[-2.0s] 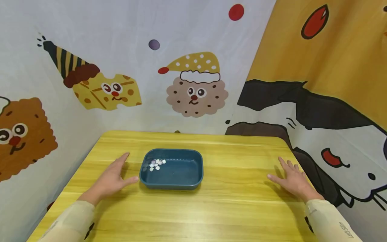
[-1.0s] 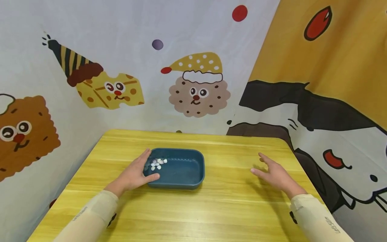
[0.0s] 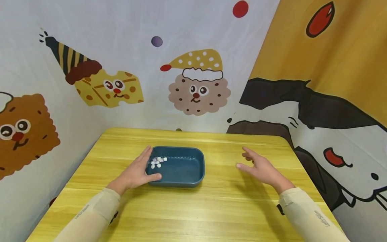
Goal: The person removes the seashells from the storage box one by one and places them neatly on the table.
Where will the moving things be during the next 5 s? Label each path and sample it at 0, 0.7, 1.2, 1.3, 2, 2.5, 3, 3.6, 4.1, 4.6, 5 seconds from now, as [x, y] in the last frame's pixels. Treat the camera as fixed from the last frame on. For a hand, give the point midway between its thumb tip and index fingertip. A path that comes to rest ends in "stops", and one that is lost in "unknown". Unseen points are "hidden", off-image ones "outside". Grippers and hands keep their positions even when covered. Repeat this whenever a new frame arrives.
right hand: [242, 156] [203, 140] [176, 141] [171, 144] [160, 155] [159, 158] [160, 163] stops

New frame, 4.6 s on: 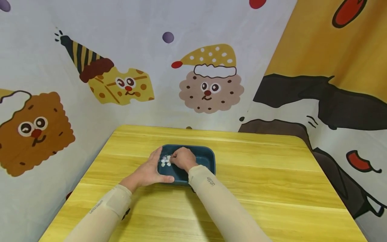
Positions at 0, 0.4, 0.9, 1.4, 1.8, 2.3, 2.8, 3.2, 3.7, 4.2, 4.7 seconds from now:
small white seashell: hidden [170, 160] [170, 161] [171, 161] [171, 161] [183, 159] [214, 160] [232, 164] [235, 168] stops
right hand: [170, 161] [171, 162] [172, 163] [172, 162] [171, 161] [183, 160] [214, 161] [233, 163] [236, 169] [235, 167] [233, 167]

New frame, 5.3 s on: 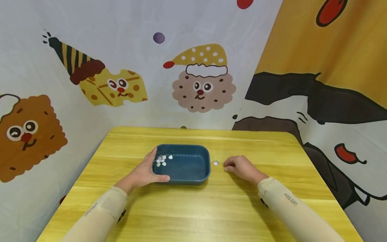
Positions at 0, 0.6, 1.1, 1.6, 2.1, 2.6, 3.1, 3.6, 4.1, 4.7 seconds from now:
small white seashell: [216, 163] [216, 164] [221, 167] [222, 168] [220, 168] [222, 170] stops
right hand: [226, 169] [216, 167] [223, 168] [223, 168] [222, 169] [222, 171] [222, 172] [222, 172] [222, 171] [209, 142]

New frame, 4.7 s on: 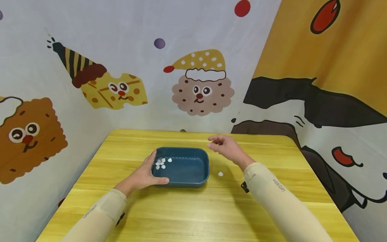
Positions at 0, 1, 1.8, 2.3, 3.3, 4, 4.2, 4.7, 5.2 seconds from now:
right hand: [208, 144] [160, 165] [160, 169] [162, 169] [164, 170] [165, 172] stops

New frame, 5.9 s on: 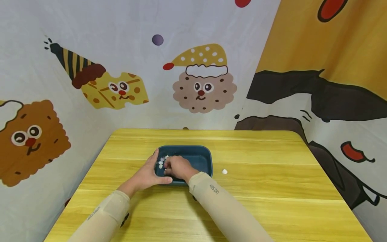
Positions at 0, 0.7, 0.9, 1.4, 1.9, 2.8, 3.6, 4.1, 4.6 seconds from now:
small white seashell: hidden [167, 167] [167, 168] [177, 162] [231, 161] [234, 173] [232, 173] stops
right hand: [164, 172] [164, 170] [164, 169] [177, 162] [231, 160] [234, 173] stops

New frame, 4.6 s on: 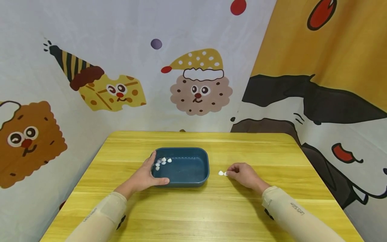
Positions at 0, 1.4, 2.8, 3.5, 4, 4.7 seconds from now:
right hand: [228, 174] [164, 158] [162, 170] stops

